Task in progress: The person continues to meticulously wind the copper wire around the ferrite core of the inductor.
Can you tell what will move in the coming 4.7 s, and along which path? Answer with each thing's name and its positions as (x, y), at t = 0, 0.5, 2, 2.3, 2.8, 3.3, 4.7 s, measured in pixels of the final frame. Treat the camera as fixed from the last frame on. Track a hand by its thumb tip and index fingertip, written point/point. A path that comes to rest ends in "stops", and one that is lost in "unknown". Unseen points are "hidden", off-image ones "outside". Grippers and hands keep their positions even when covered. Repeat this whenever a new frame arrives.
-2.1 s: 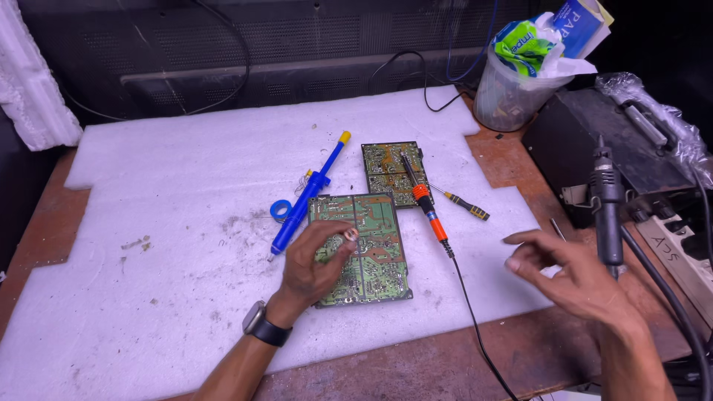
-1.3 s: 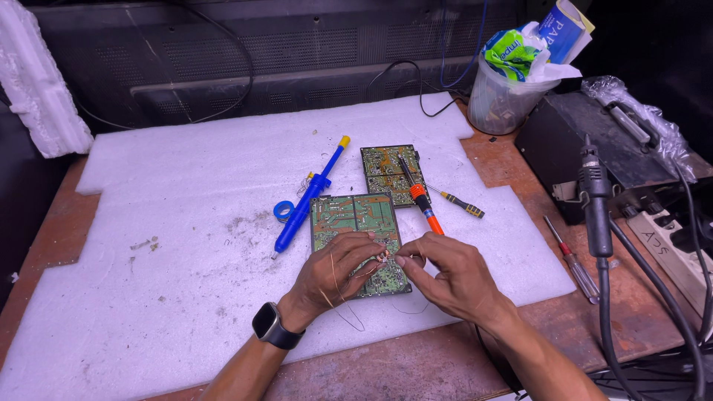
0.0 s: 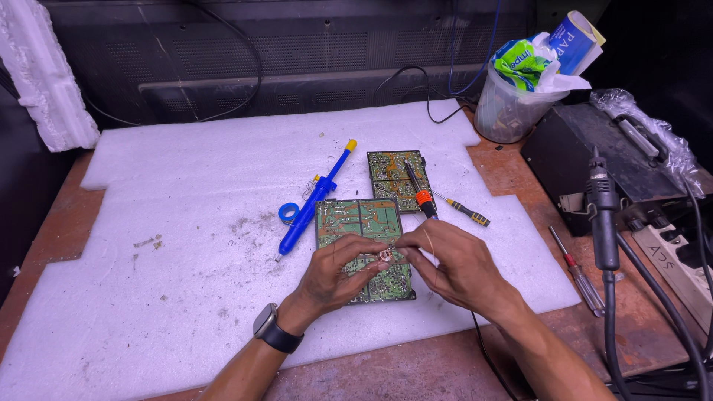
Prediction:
small ferrite ring core with copper wire: (385, 255) (369, 237) (355, 222) (374, 239) (380, 248) (386, 251) (372, 235)
left hand: (385, 264)/(388, 246) (371, 243)/(370, 226) (357, 230)/(352, 215) (377, 247)/(374, 233) (380, 254)/(384, 243) (384, 257)/(389, 246) (375, 243)/(370, 226)
right hand: (408, 250)/(396, 245) (391, 255)/(390, 247) (443, 279)/(443, 222) (395, 252)/(387, 242) (394, 250)/(389, 248) (397, 250)/(390, 248) (385, 247)/(386, 239)

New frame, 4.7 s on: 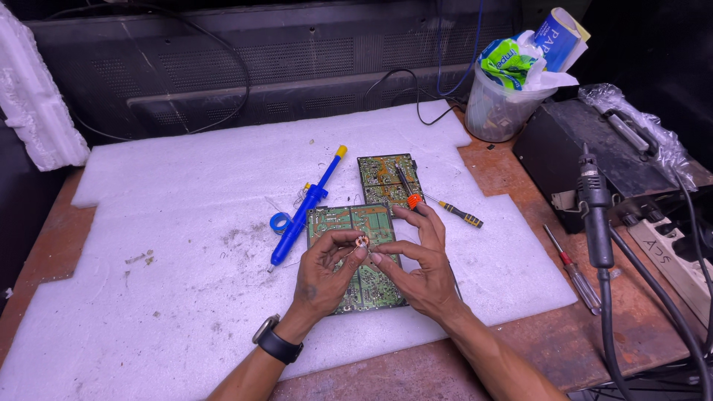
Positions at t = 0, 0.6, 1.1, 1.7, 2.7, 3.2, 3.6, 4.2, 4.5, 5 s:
small ferrite ring core with copper wire: (362, 242) (319, 212) (346, 231) (363, 247) (369, 252) (367, 249) (362, 241) (299, 206) (352, 235) (362, 248)
left hand: (365, 250)/(360, 233) (321, 222)/(319, 208) (348, 243)/(343, 227) (364, 255)/(362, 242) (370, 259)/(369, 243) (367, 261)/(365, 241) (364, 249)/(360, 232) (303, 214)/(299, 200) (352, 246)/(350, 229) (361, 254)/(362, 242)
right hand: (374, 255)/(375, 246) (430, 279)/(434, 284) (455, 291)/(450, 245) (389, 256)/(387, 251) (394, 248)/(383, 242) (391, 259)/(393, 254) (373, 255)/(373, 248) (490, 274)/(501, 290) (453, 271)/(442, 241) (386, 252)/(387, 243)

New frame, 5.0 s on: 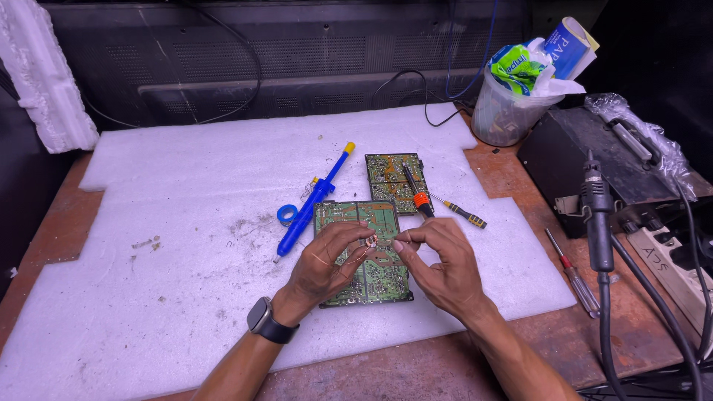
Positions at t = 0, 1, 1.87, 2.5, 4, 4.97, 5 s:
small ferrite ring core with copper wire: (371, 241) (378, 245) (370, 231) (286, 183) (364, 230) (357, 223) (355, 221)
left hand: (370, 246)/(372, 235) (380, 253)/(382, 237) (373, 241)/(371, 225) (289, 192)/(284, 177) (365, 240)/(364, 225) (360, 230)/(357, 213) (358, 228)/(356, 211)
right hand: (395, 245)/(396, 237) (396, 244)/(387, 242) (385, 246)/(385, 250) (442, 275)/(443, 280) (404, 240)/(401, 218) (380, 250)/(380, 242) (376, 250)/(376, 241)

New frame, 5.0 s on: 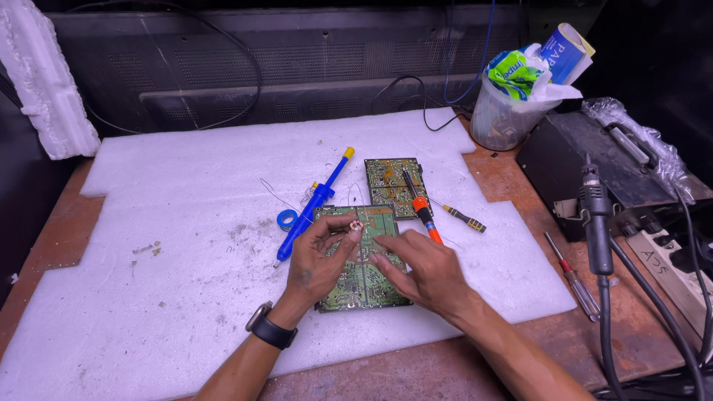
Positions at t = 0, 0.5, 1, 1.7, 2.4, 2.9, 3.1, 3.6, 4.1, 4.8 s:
small ferrite ring core with copper wire: (355, 226) (343, 217) (326, 209) (312, 205) (316, 207) (324, 212) (324, 212) (328, 215) (331, 216) (345, 224)
orange soldering iron: (424, 214) (424, 214) (424, 214) (424, 214) (424, 214) (462, 206) (459, 202) (425, 196) (458, 200) (442, 220)
small yellow and black screwdriver: (462, 217) (462, 217) (462, 217) (449, 209) (449, 181) (474, 175) stops
small green and brown circuit board: (396, 188) (396, 188) (396, 188) (396, 188) (396, 188) (396, 188) (396, 188) (402, 177) (410, 178) (410, 178)
left hand: (358, 233)/(356, 216) (345, 224)/(343, 209) (327, 218)/(326, 202) (314, 213)/(311, 197) (317, 216)/(316, 198) (326, 218)/(323, 202) (326, 219)/(323, 203) (329, 222)/(328, 205) (335, 223)/(330, 207) (347, 235)/(344, 218)
right hand: (376, 255)/(375, 246) (376, 274)/(387, 284) (414, 316)/(428, 326) (448, 214)/(446, 217) (448, 186)/(450, 179) (456, 227)/(463, 215) (448, 221)/(458, 208) (411, 211)/(431, 202) (452, 211)/(463, 202) (506, 294)/(502, 258)

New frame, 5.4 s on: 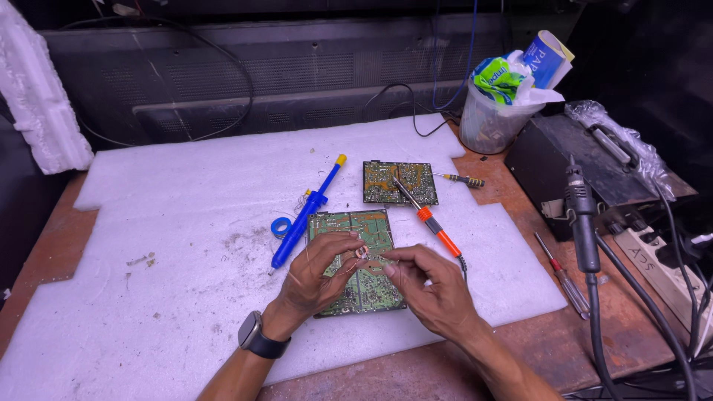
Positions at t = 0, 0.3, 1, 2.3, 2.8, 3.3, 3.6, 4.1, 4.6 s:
small ferrite ring core with copper wire: (362, 253) (365, 255) (362, 251) (296, 204) (354, 244) (362, 250) (368, 251) (366, 250) (354, 237)
left hand: (361, 262)/(360, 243) (365, 260)/(367, 248) (363, 258)/(362, 245) (300, 212)/(294, 199) (358, 256)/(351, 235) (361, 255)/(363, 244) (368, 258)/(369, 246) (366, 257)/(367, 243) (355, 245)/(350, 229)
right hand: (387, 270)/(383, 257) (381, 259)/(377, 252) (384, 248)/(379, 246) (391, 292)/(388, 283) (418, 306)/(393, 251) (387, 248)/(385, 249) (382, 249)/(379, 250) (382, 248)/(376, 246) (367, 260)/(365, 248)

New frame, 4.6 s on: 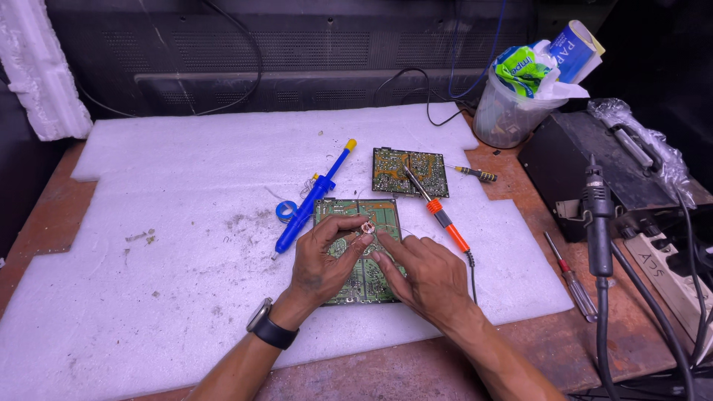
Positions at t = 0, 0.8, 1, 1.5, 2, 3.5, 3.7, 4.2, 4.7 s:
small ferrite ring core with copper wire: (368, 228) (299, 186) (328, 202) (368, 236) (369, 238) (368, 231) (366, 228) (343, 213) (275, 178)
left hand: (368, 237)/(364, 220) (303, 196)/(297, 182) (331, 215)/(324, 196) (369, 243)/(370, 231) (370, 243)/(370, 231) (369, 240)/(366, 223) (368, 238)/(363, 221) (345, 221)/(345, 208) (277, 185)/(270, 173)
right hand: (380, 253)/(378, 241) (432, 299)/(423, 283) (464, 297)/(457, 259) (406, 243)/(423, 201) (386, 259)/(389, 247) (396, 248)/(399, 243) (373, 251)/(377, 242) (382, 285)/(392, 292) (500, 295)/(499, 300)

